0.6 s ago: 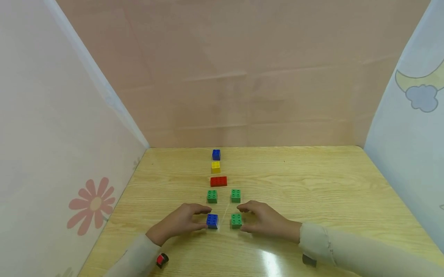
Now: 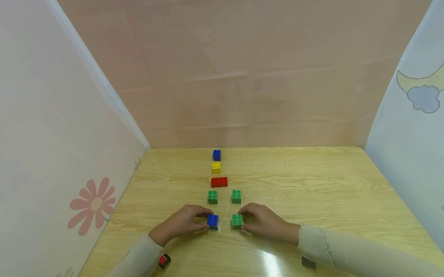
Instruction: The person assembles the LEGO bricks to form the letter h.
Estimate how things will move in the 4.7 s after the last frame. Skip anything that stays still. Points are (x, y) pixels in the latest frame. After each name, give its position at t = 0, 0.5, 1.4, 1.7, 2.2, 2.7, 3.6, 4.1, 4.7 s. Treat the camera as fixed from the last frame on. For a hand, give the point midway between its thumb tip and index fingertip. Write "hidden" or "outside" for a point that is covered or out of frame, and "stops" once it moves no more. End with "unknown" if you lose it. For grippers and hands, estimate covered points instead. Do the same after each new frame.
blue square LEGO brick: (213, 222) (216, 222) (223, 222) (226, 221) (231, 219) (232, 220) (233, 223) stops
green square LEGO brick: (237, 221) (237, 221) (241, 219) (245, 209) (244, 205) (237, 208) (232, 213) stops
right hand: (243, 224) (243, 224) (247, 220) (252, 212) (250, 208) (243, 210) (238, 217) stops

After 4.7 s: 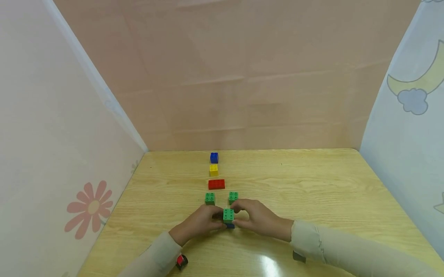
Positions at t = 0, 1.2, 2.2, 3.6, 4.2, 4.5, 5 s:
right hand: (233, 219) (233, 217) (233, 218) (231, 221) (231, 221) (232, 221) (238, 208)

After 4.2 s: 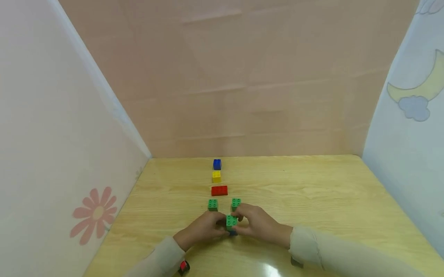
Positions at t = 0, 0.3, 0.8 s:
right hand: (234, 227) (235, 227) (241, 214)

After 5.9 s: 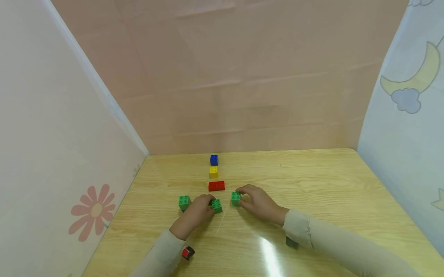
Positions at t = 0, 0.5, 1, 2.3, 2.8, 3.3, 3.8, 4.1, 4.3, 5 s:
green square LEGO brick: (217, 206) (222, 207) (227, 211) (229, 214) stops
green square LEGO brick: (235, 199) (235, 196) (229, 199) (227, 205) stops
left hand: (217, 208) (223, 210) (228, 212) (229, 214) stops
right hand: (240, 199) (239, 197) (234, 200) (230, 207) stops

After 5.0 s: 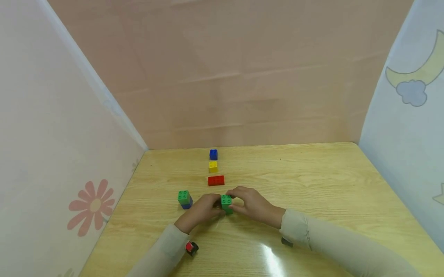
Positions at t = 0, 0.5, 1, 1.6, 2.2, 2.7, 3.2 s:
left hand: (228, 212) (229, 211) (229, 211) (229, 211) (214, 192) (189, 186) (186, 201)
right hand: (230, 204) (230, 204) (230, 204) (231, 204) (234, 188) (234, 183) (229, 183)

